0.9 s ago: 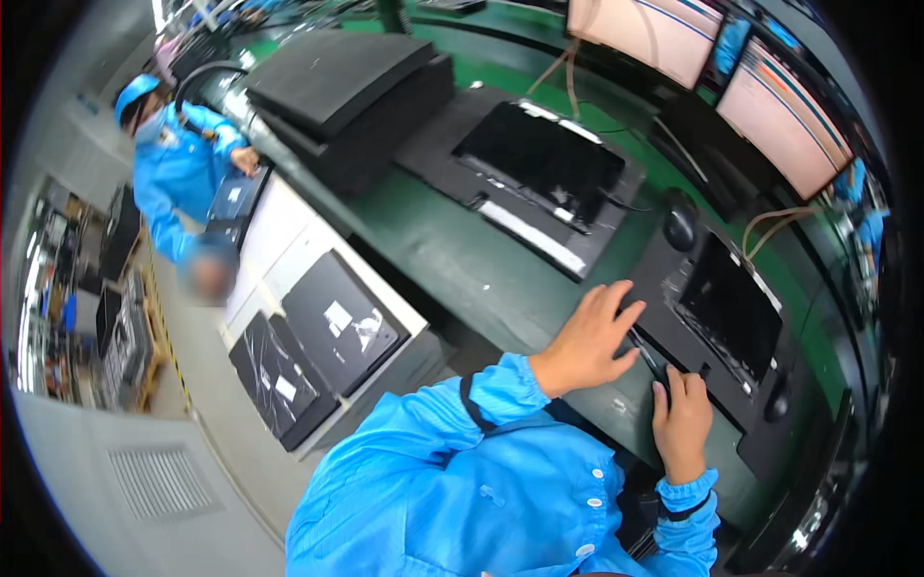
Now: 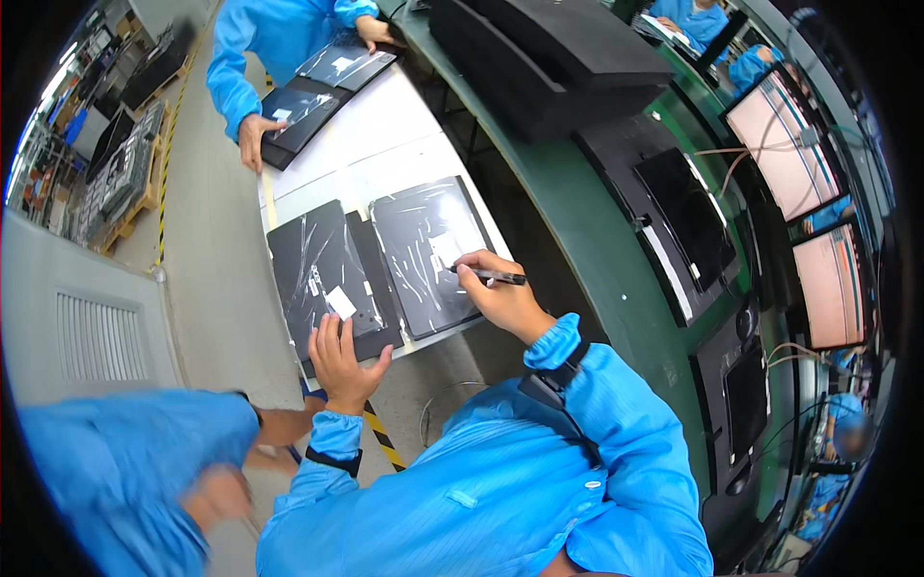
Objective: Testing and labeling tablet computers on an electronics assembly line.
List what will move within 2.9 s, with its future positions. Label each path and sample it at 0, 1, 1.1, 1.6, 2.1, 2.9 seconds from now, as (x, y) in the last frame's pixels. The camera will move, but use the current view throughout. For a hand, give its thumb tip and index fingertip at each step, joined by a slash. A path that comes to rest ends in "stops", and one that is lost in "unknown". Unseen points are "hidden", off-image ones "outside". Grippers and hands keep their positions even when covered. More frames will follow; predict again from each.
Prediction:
black marker pen: (492, 274) (370, 299) (367, 298) (383, 280) (621, 369) (615, 409)
dark gray tablet in plastic film: (323, 277) (323, 277) (323, 277) (323, 277) (314, 219) hidden
gray tablet in plastic film with white labels: (432, 255) (432, 255) (432, 255) (432, 255) (413, 193) hidden
black foam carrier tray: (372, 274) (372, 274) (372, 274) (372, 274) (360, 215) hidden
black foam pad: (577, 36) (577, 36) (577, 36) (577, 36) (577, 36) (568, 17)
left hand: (386, 348)/(348, 320) (412, 357)/(367, 326) (413, 357)/(367, 326) (414, 355)/(368, 322) (376, 277)/(342, 243) (508, 32)/(499, 36)
right hand: (462, 273)/(459, 270) (341, 303)/(341, 295) (337, 302)/(337, 294) (343, 288)/(343, 285) (594, 346)/(590, 322) (603, 395)/(611, 378)

